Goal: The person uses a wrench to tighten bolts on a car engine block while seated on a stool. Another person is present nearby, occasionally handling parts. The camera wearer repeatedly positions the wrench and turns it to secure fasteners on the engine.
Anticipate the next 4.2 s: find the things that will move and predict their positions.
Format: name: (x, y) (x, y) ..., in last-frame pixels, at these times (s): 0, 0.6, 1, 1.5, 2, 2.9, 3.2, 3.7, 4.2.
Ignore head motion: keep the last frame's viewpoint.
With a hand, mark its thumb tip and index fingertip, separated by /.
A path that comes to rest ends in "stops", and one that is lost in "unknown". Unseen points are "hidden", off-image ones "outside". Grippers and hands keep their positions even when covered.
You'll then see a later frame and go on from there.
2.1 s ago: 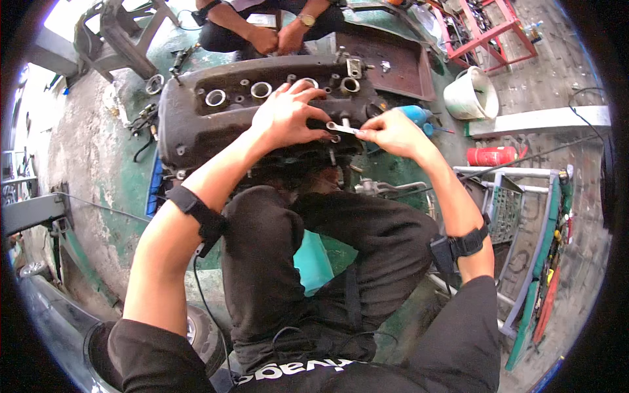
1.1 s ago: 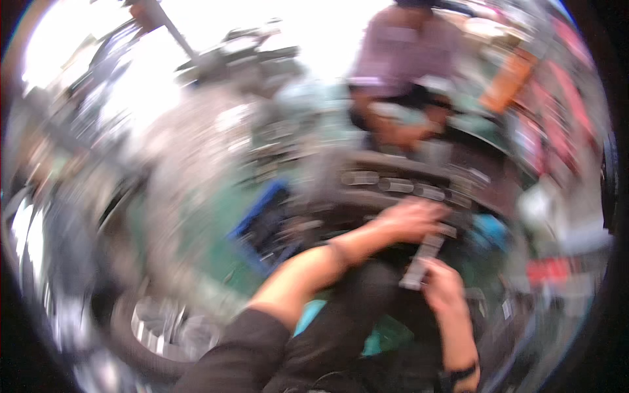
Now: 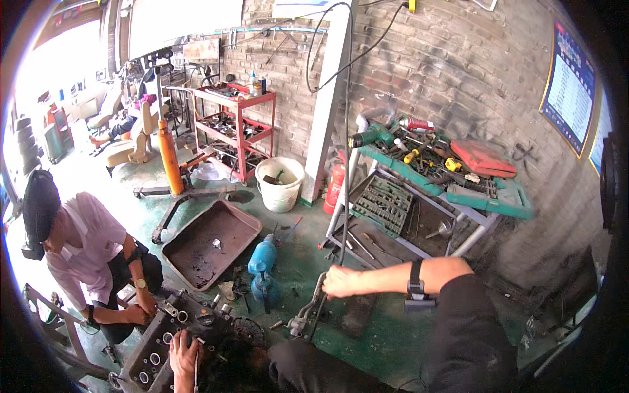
silver combination wrench: (197, 367) (198, 367) (200, 367) (201, 377) (216, 372) (213, 368) (215, 373) (218, 378) (228, 322)
long black cable: (344, 241) (326, 178) (335, 152) (340, 288) hidden hidden (350, 264) stops
left hand: (199, 348)/(194, 342) (201, 351)/(196, 343) (201, 352)/(197, 341) (200, 349)/(196, 341) (214, 344)/(206, 331) (212, 342)/(203, 330) (203, 342)/(194, 335) (202, 343)/(190, 331) (211, 343)/(193, 332)
right hand: (332, 293)/(336, 288) (331, 147)/(330, 145) (319, 99)/(318, 99) (350, 220)/(353, 230) (343, 356)/(346, 359) (291, 309)/(297, 318) (196, 360)/(210, 362) (205, 373)/(206, 376) (235, 325)/(244, 324)

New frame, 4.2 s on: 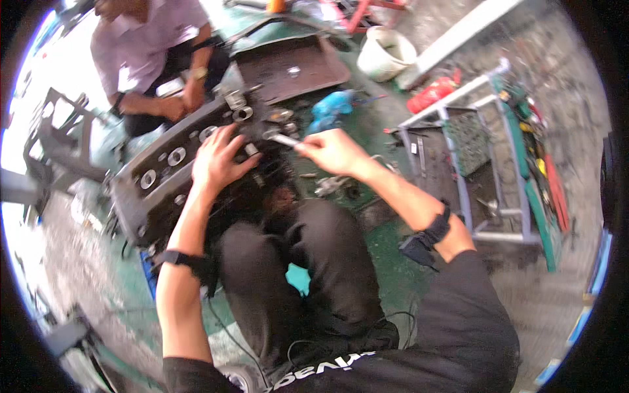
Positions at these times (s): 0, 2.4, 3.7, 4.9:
silver combination wrench: (291, 142) (275, 159) (262, 148) (264, 147)
left hand: (253, 159)/(240, 138) (246, 166)/(248, 135) stops
right hand: (298, 150)/(305, 154) (285, 163)/(291, 161) (271, 145)/(284, 146) (274, 145)/(279, 141)

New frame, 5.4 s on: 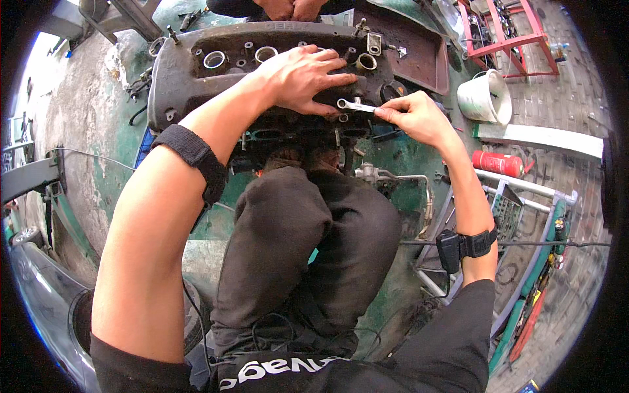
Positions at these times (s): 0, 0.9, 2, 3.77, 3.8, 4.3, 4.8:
silver combination wrench: (364, 108) (351, 120) (323, 145) (320, 146) (317, 144) (370, 111) (362, 115)
right hand: (379, 114)/(382, 112) (361, 137)/(355, 150) (328, 125)/(312, 143) (322, 130)/(311, 150) (317, 126)/(304, 144) (378, 121)/(376, 136) (373, 118)/(384, 138)

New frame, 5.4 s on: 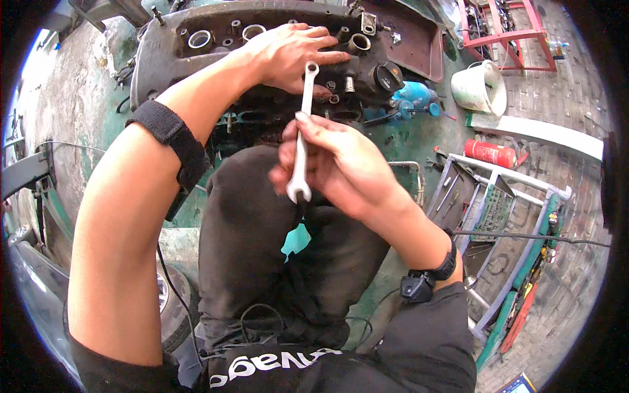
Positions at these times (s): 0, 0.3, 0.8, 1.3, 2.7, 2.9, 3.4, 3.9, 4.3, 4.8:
silver combination wrench: (304, 133) (360, 94) (353, 93) (293, 130) (305, 126) (287, 138) (358, 95) (354, 87) (346, 104) (328, 137)
right hand: (311, 117)/(289, 130) (372, 102)/(374, 120) (367, 98)/(377, 115) (296, 114)/(277, 128) (307, 104)/(290, 118) (292, 116)/(273, 133) (370, 105)/(371, 104) (369, 96)/(372, 92) (350, 113)/(344, 132) (336, 125)/(314, 140)

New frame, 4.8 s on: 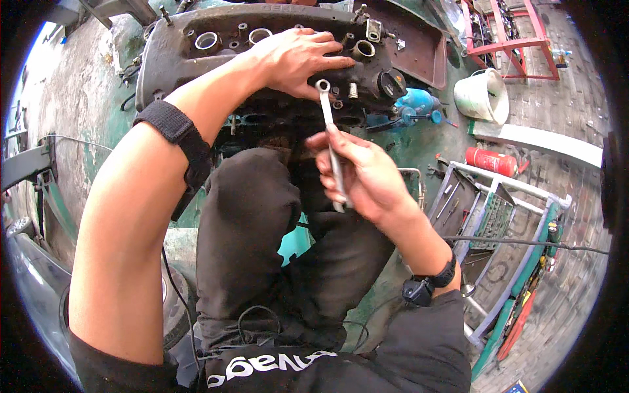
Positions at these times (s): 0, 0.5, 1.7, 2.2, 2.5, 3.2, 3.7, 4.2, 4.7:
silver combination wrench: (331, 142) (356, 97) (360, 94) (356, 96) (354, 103) (347, 89) (358, 90) (355, 93) (302, 127)
right hand: (339, 130)/(316, 145) (371, 107)/(373, 101) (374, 104)/(375, 100) (374, 104)/(373, 101) (361, 109)/(365, 125) (359, 101)/(360, 107) (370, 95)/(375, 95) (369, 98)/(375, 98) (310, 101)/(296, 114)

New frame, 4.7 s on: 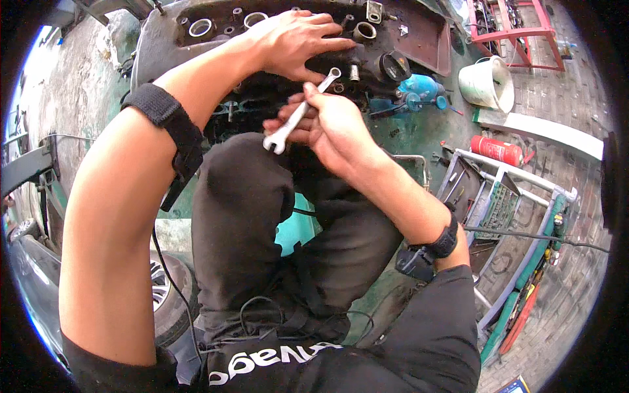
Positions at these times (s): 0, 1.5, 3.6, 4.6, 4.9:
silver combination wrench: (301, 111) (301, 109) (399, 83) (384, 63) (383, 61)
left hand: (317, 75)/(353, 42) (317, 75)/(353, 41) (323, 84)/(324, 62) (324, 58)/(304, 45) (330, 63)/(311, 55)
right hand: (309, 84)/(295, 98) (311, 79)/(292, 99) (383, 83)/(376, 90) (379, 77)/(370, 80) (376, 76)/(369, 77)

